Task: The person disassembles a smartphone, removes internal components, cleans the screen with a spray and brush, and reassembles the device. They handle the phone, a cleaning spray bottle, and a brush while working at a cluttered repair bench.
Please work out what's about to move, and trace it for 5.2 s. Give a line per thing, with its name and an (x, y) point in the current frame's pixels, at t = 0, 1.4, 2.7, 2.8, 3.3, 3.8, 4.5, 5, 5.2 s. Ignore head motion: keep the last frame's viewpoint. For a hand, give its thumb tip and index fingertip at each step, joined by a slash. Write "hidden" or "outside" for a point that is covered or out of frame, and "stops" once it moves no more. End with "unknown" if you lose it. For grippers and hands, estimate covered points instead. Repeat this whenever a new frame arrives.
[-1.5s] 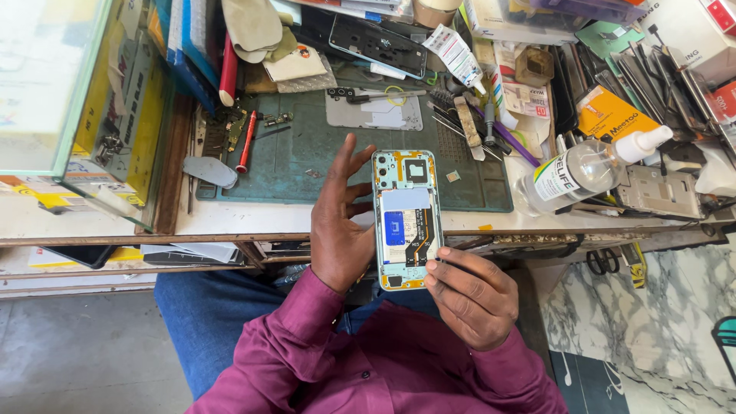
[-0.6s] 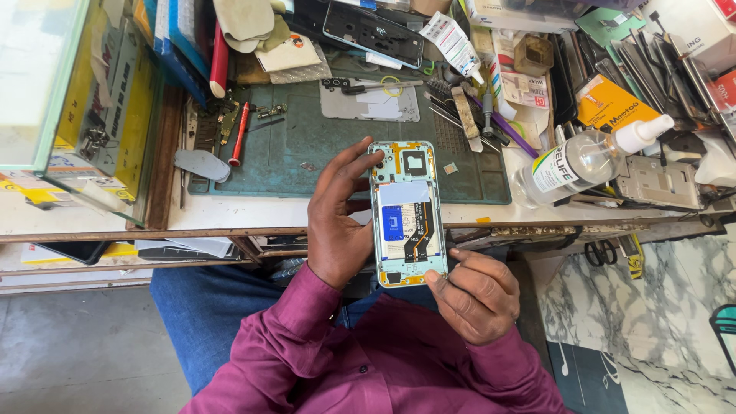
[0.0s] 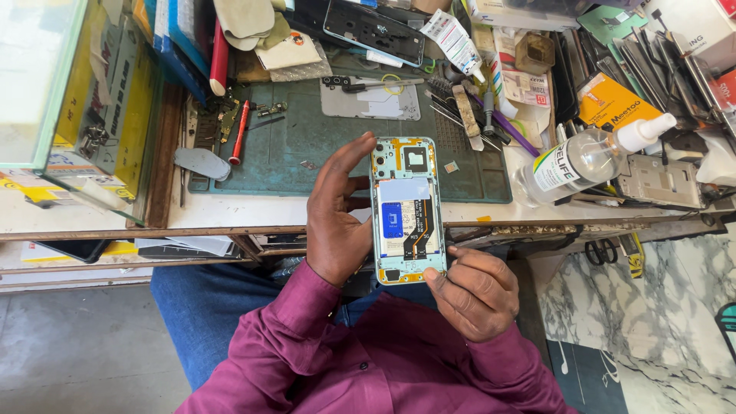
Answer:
light blue smartphone: (407, 210) (365, 220) (364, 222) (367, 223) (379, 227) (378, 233) (355, 224) (362, 225) (356, 227)
clear Relife spray bottle: (583, 161) (583, 161) (465, 268) (443, 270) (428, 278) (433, 283) (440, 298) (432, 292) (435, 299)
thin dark plastic pry card: hidden (420, 177) (408, 167) (413, 173) (412, 182) (417, 186) (407, 164) (423, 175) (415, 172)
left hand: (401, 202)/(371, 140) (371, 222)/(363, 186) (372, 240)/(340, 156) (375, 249)/(346, 162) (382, 258)/(368, 177) (378, 264)/(379, 198) (351, 238)/(366, 181) (362, 248)/(373, 190) (356, 246)/(367, 187)
right hand: (421, 269)/(430, 273) (571, 184)/(645, 163) (448, 255)/(505, 164) (418, 255)/(467, 167) (402, 255)/(431, 175) (407, 252)/(435, 180) (411, 288)/(437, 198) (395, 268)/(415, 195) (401, 279)/(419, 203)

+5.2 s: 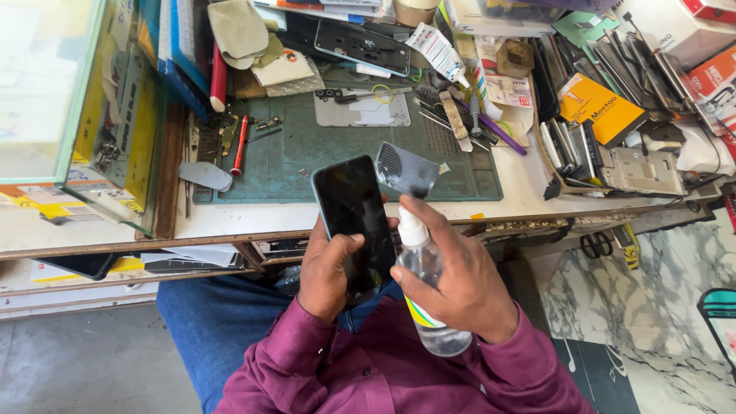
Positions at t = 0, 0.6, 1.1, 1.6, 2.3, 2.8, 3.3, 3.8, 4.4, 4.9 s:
light blue smartphone: (353, 225) (349, 218) (381, 236) (385, 234) (383, 235) (372, 224) (362, 209) stops
clear Relife spray bottle: (430, 287) (445, 308) (440, 285) (438, 293) (430, 309) (428, 320) (427, 323) (423, 310) (440, 307) (494, 252)
thin dark plastic pry card: (406, 170) (398, 162) (413, 194) (434, 189) (424, 196) (406, 179) (394, 163) (381, 148) (382, 147) (404, 151)
left hand: (354, 243)/(362, 188) (350, 239)/(354, 184) (380, 275)/(389, 194) (389, 266)/(395, 189) (367, 220)/(388, 186) (352, 200)/(383, 191) (332, 185)/(378, 185) (309, 186)/(361, 167) (309, 186)/(359, 167) (322, 176)/(387, 178)
right hand: (397, 270)/(410, 197) (409, 288)/(423, 213) (411, 255)/(425, 175) (405, 276)/(417, 194) (389, 294)/(394, 218) (389, 315)/(391, 239) (389, 322)/(389, 251) (392, 312)/(410, 246) (410, 292)/(429, 229) (481, 229)/(539, 171)

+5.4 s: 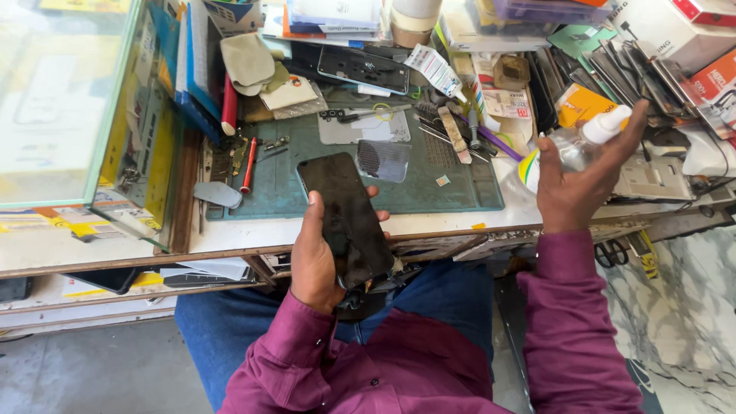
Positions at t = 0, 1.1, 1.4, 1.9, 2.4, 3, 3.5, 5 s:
light blue smartphone: (345, 219) (373, 245) (380, 246) (384, 262) (395, 268) (391, 267) (357, 231) (366, 182)
thin dark plastic pry card: (383, 161) (429, 200) (434, 209) (439, 232) (449, 242) (444, 242) (393, 178) (352, 128)
left hand: (310, 190)/(368, 183) (334, 219)/(399, 221) (347, 228)/(400, 222) (349, 243)/(408, 243) (369, 264)/(410, 260) (365, 271)/(407, 244) (318, 222)/(362, 203) (339, 156)/(326, 155)
right hand: (537, 148)/(639, 118) (414, 213)/(412, 215) (411, 209)/(410, 218) (418, 229)/(419, 236) (430, 239)/(426, 239) (424, 238)/(419, 241) (380, 245)/(389, 200) (340, 138)/(348, 128)

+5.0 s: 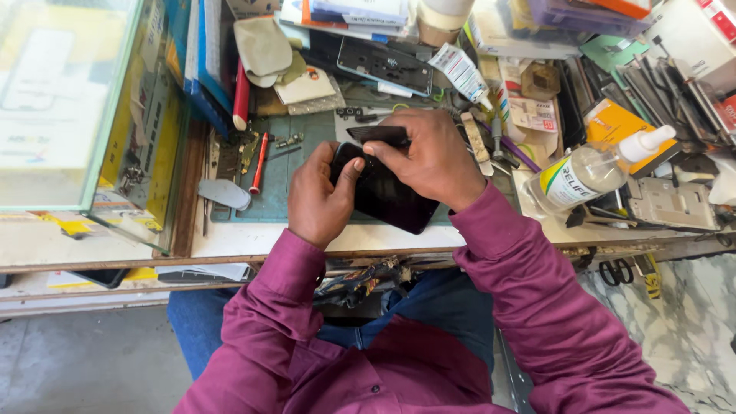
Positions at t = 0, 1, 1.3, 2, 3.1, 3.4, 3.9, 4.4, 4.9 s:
light blue smartphone: (385, 191) (378, 195) (375, 194) (387, 160) (431, 136) (457, 151) (380, 155) (364, 157) (361, 158)
thin dark plastic pry card: (378, 136) (374, 152) (370, 154) (446, 131) (471, 144) (582, 95) (473, 152) (413, 156) (415, 156)
left hand: (360, 163)/(346, 160) (363, 167)/(353, 160) (362, 169)/(350, 163) (402, 134)/(390, 111) (451, 139)/(420, 136) (472, 153)/(439, 149) (394, 158)/(360, 131) (380, 164)/(352, 132) (378, 163)/(349, 137)
right hand: (366, 146)/(374, 136) (366, 154)/(364, 145) (358, 153)/(355, 145) (420, 131)/(427, 118) (454, 125)/(455, 116) (549, 80)/(546, 85) (467, 161)/(472, 146) (396, 162)/(397, 150) (395, 158)/(395, 145)

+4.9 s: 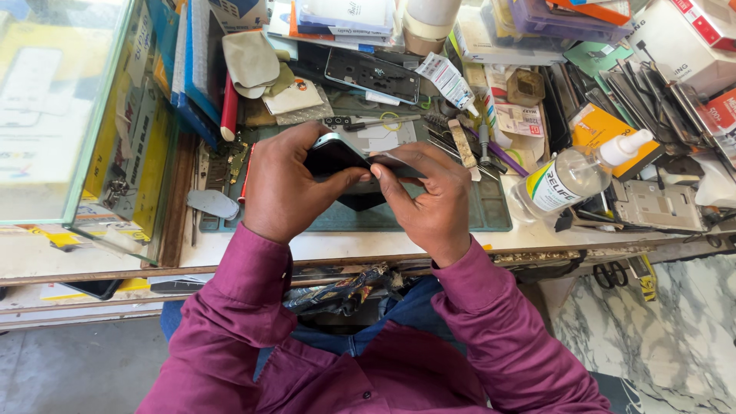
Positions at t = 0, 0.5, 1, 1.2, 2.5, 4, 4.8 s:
light blue smartphone: (345, 169) (352, 171) (372, 172) (365, 181) (320, 192) (355, 189) (349, 193)
thin dark plastic pry card: (398, 166) (396, 165) (419, 161) (447, 155) (482, 118) (469, 127) (469, 127)
flat tape-wrapped blade tool: (463, 147) (463, 147) (463, 147) (463, 147) hidden (465, 219) (377, 178)
left hand: (361, 174)/(332, 149) (375, 171)/(331, 158) (393, 174)/(365, 162) (387, 167)/(353, 160) (303, 187)/(289, 182) (336, 177)/(328, 160) (348, 191)/(336, 180)
right hand: (378, 168)/(377, 156) (380, 163)/(378, 152) (393, 160)/(392, 150) (426, 155)/(423, 143) (484, 145)/(489, 123) (475, 221)/(465, 206) (368, 186)/(365, 171)

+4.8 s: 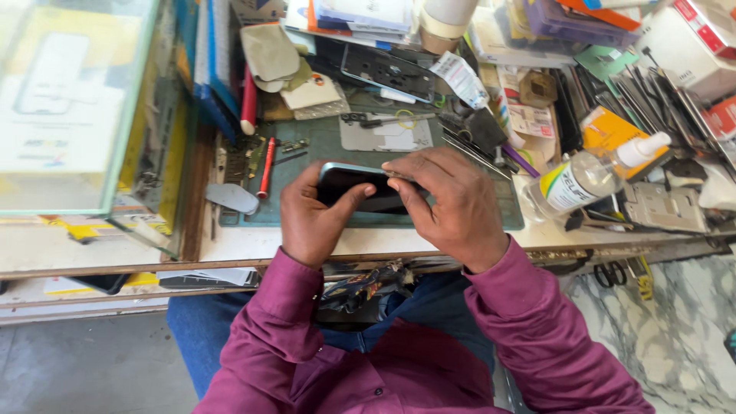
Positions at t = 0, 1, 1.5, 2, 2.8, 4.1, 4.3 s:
light blue smartphone: (370, 190) (365, 191) (356, 191) (344, 202) (357, 193) (343, 191) (343, 192)
flat tape-wrapped blade tool: (399, 176) (365, 170) (354, 173) hidden hidden hidden hidden
left hand: (370, 188)/(358, 176) (367, 184)/(352, 178) (370, 187)/(349, 178) (359, 197)/(351, 169) (372, 191)/(356, 183) (358, 192)/(344, 177) (358, 192)/(342, 178)
right hand: (395, 183)/(394, 168) (382, 183)/(374, 166) (379, 187)/(360, 160) (355, 193)/(328, 173) (373, 191)/(365, 176) (364, 194)/(354, 173) (362, 195)/(347, 173)

